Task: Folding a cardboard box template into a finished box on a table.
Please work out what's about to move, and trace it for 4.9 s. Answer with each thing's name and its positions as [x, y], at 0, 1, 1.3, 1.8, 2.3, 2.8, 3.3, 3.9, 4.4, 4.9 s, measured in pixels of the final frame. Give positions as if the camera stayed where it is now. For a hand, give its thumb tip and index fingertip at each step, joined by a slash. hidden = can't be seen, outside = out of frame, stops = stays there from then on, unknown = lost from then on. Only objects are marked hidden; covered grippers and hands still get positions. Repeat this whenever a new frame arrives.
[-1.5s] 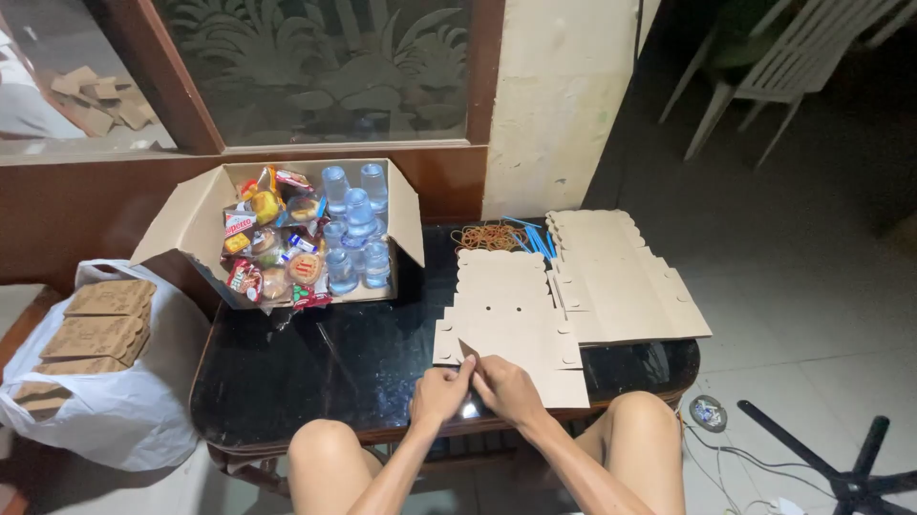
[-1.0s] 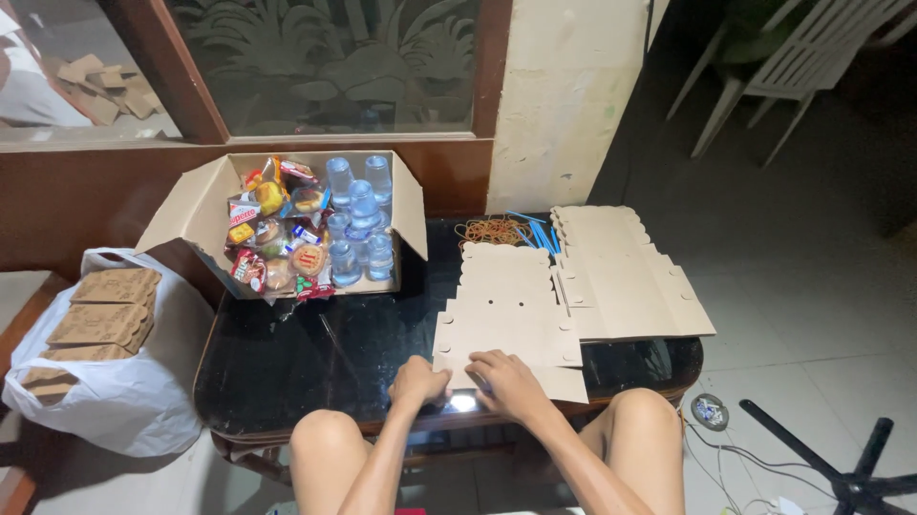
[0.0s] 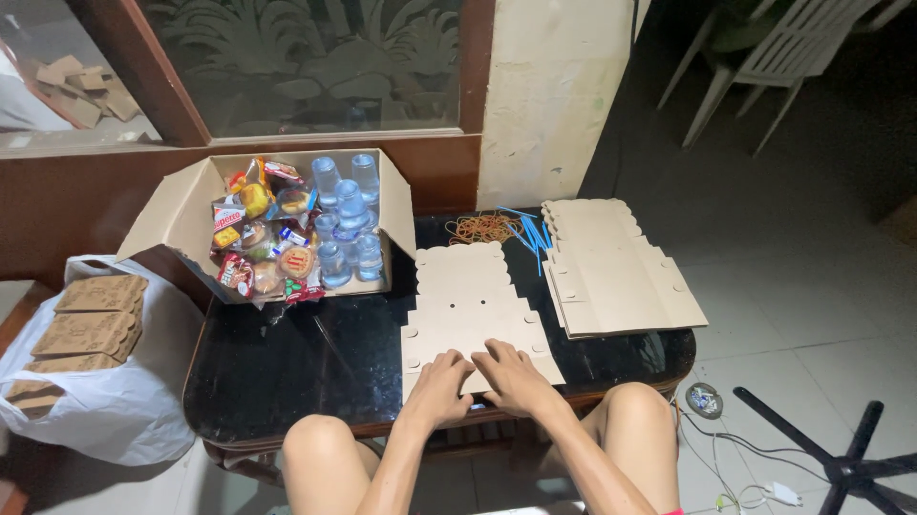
left hand: [466, 396]/[470, 376] [440, 388]/[434, 384] [444, 381]/[431, 368] [450, 376]/[442, 348] [481, 393]/[472, 346] [464, 370]/[440, 343] [477, 383]/[445, 345] [478, 386]/[449, 349] [468, 387]/[452, 351] [460, 388]/[456, 357]
right hand: [489, 394]/[476, 359] [528, 376]/[531, 372] [524, 362]/[528, 351] [525, 366]/[526, 333] [474, 366]/[470, 336] [482, 360]/[499, 332] [480, 360]/[495, 332] [472, 385]/[490, 333] [477, 373]/[489, 337] [475, 385]/[486, 340]

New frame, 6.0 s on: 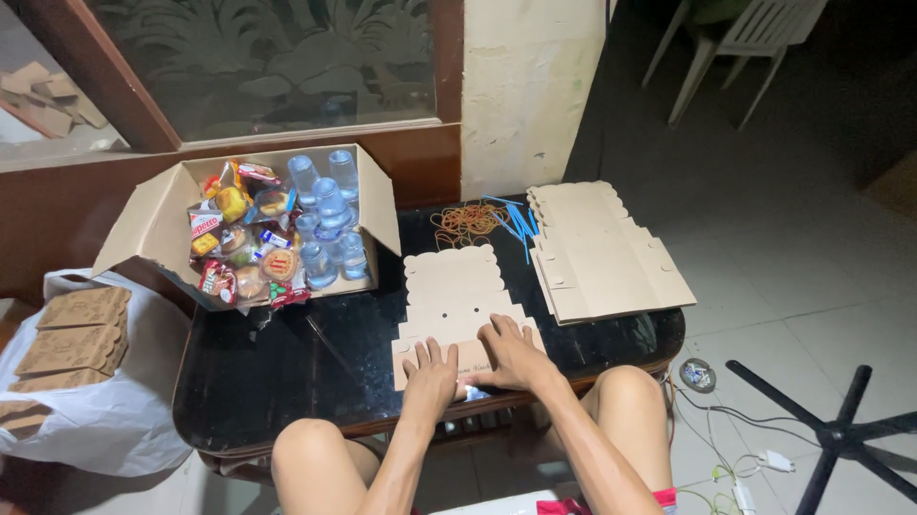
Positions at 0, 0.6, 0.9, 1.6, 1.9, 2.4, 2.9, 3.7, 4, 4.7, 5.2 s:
left hand: [463, 380]/[452, 348] [477, 391]/[459, 344] [455, 387]/[454, 332] [423, 366]/[424, 363] [418, 362]/[410, 338] [472, 369]/[468, 338] [438, 355]/[412, 330] [483, 376]/[470, 342] [445, 360]/[422, 335] [439, 358]/[407, 336] [447, 380]/[441, 331]
right hand: [465, 382]/[479, 340] [476, 389]/[486, 344] [478, 386]/[481, 344] [503, 353]/[517, 352] [516, 347]/[523, 334] [469, 349]/[467, 325] [484, 340]/[501, 311] [485, 347]/[509, 320] [487, 346]/[511, 321] [487, 344]/[502, 317] [487, 371]/[501, 319]

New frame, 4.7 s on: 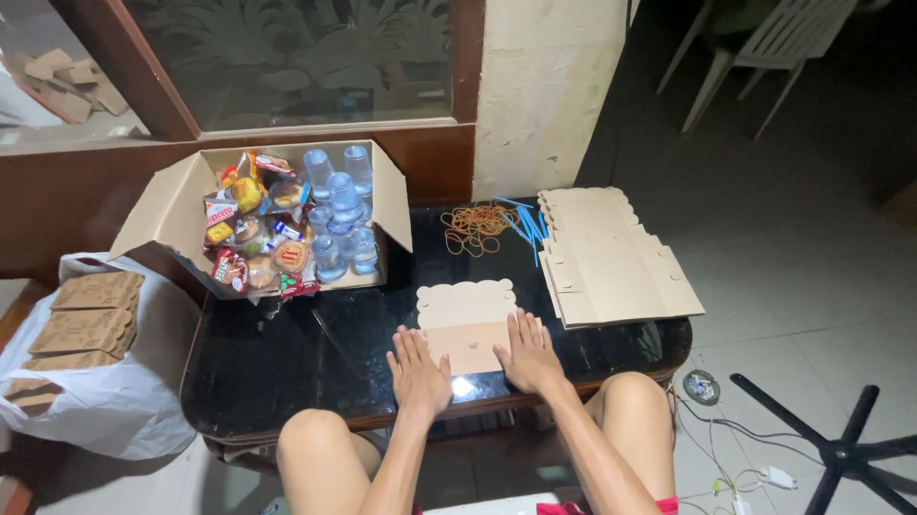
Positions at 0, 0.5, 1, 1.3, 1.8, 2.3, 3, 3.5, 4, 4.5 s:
left hand: [446, 357]/[414, 334] [453, 379]/[448, 330] [452, 368]/[446, 319] [443, 352]/[446, 338] [440, 366]/[447, 356] [455, 388]/[453, 371] [465, 388]/[462, 358] [469, 393]/[464, 374] [460, 348]/[459, 343] [456, 318]/[456, 269]
right hand: [494, 345]/[510, 319] [494, 372]/[508, 321] [508, 358]/[510, 326] [515, 343]/[513, 332] [519, 361]/[511, 358] [516, 390]/[515, 373] [493, 380]/[496, 355] [496, 399]/[497, 366] [488, 338]/[488, 333] [480, 315]/[472, 284]

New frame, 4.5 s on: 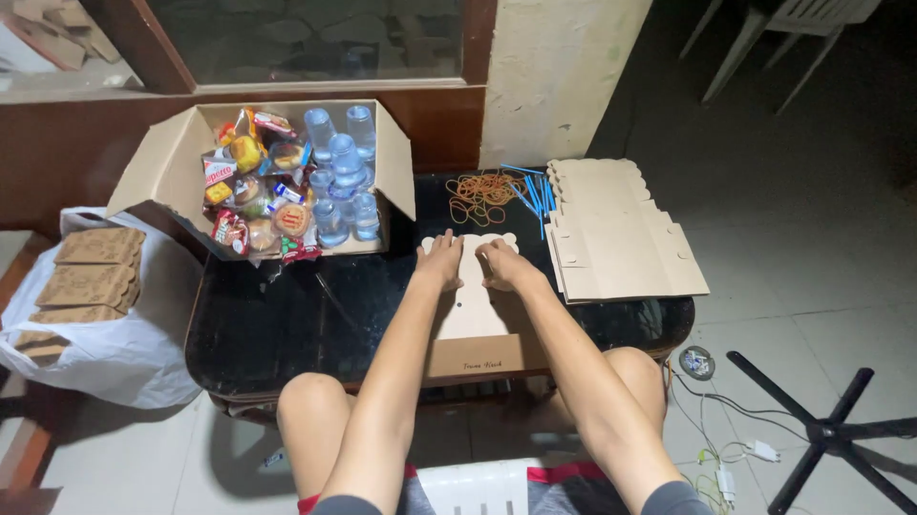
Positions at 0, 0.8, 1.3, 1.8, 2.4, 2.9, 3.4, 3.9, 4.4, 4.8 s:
scalloped brown cardboard box template: [471, 309] [466, 309] [470, 311] [472, 308] [468, 308] [474, 307] [473, 309] [480, 326] stops
left hand: [459, 287]/[461, 237] [460, 278]/[461, 250] [470, 295]/[471, 252] [460, 300]/[444, 251] [459, 303]/[443, 255] [461, 305]/[445, 240] [461, 305]/[451, 242] [472, 328]/[458, 300] [472, 340]/[469, 318] [468, 330]/[464, 313]
right hand: [482, 285]/[476, 253] [464, 287]/[457, 244] [475, 281]/[492, 247] [483, 288]/[493, 244] [485, 288]/[487, 249] [487, 289]/[488, 236] [487, 274]/[493, 240] [508, 307]/[511, 301] [484, 325]/[493, 318] [471, 324]/[471, 301]

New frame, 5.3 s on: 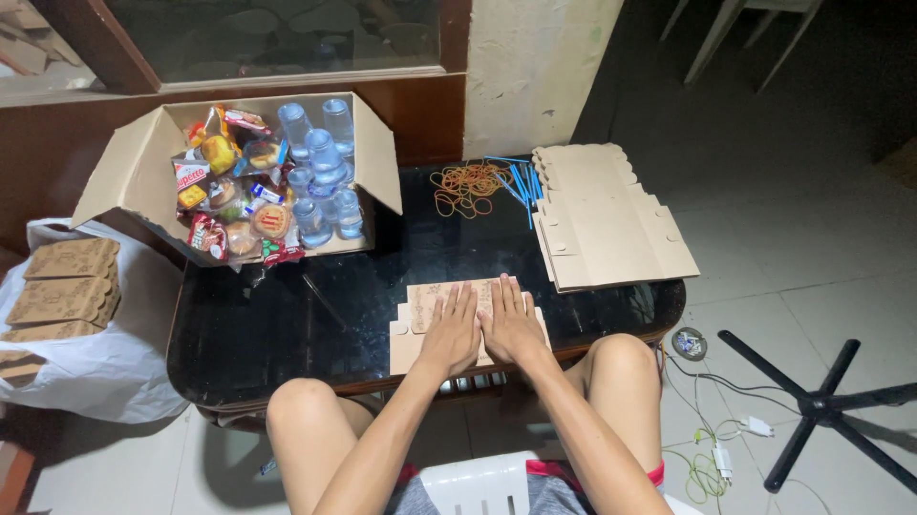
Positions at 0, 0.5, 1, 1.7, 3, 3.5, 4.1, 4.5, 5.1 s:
scalloped brown cardboard box template: [470, 326] [469, 324] [464, 324] [467, 323] [461, 325] [466, 326] [465, 315] [464, 312] [463, 303]
left hand: [478, 322]/[475, 293] [457, 316]/[436, 287] [488, 331]/[485, 296] [447, 326]/[430, 292] [447, 331]/[426, 290] [441, 296]/[430, 294] [433, 273]/[415, 271] [435, 286]/[397, 255] [447, 298]/[416, 263]
right hand: [480, 311]/[495, 287] [461, 327]/[449, 297] [488, 311]/[500, 285] [459, 324]/[463, 293] [470, 334]/[485, 284] [500, 298]/[489, 281] [499, 276]/[499, 265] [490, 288]/[522, 248] [480, 304]/[507, 255]

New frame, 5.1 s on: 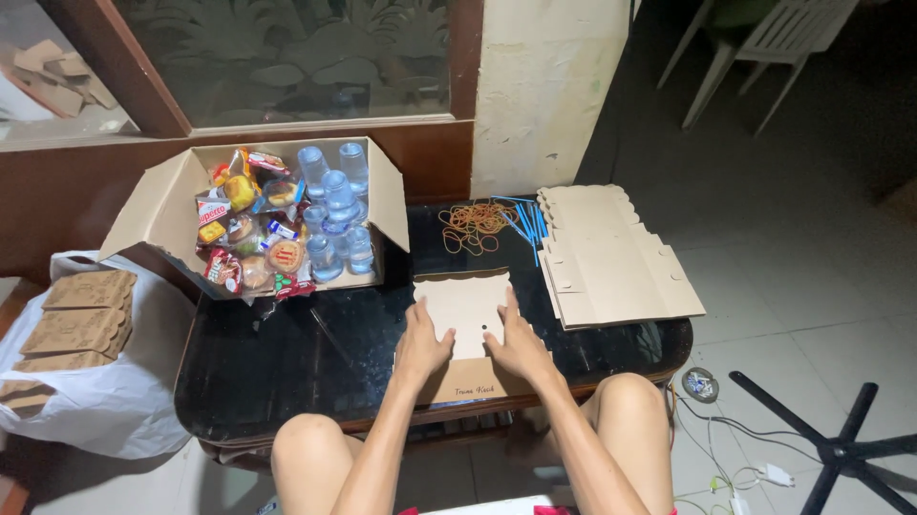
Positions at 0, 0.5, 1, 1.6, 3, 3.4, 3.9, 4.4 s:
scalloped brown cardboard box template: [468, 338] [472, 340] [473, 338] [476, 314] stops
left hand: [453, 333]/[423, 298] [489, 386]/[474, 370] [474, 391]/[459, 369] [459, 370]/[457, 364] [491, 378]/[469, 360] [492, 380]/[469, 336] stops
right hand: [486, 339]/[512, 291] [480, 347]/[485, 326] [480, 342]/[486, 327] [486, 347]/[496, 325] [483, 407]/[498, 354] [482, 442]/[510, 381] [492, 390]/[507, 354] [494, 394]/[508, 361]

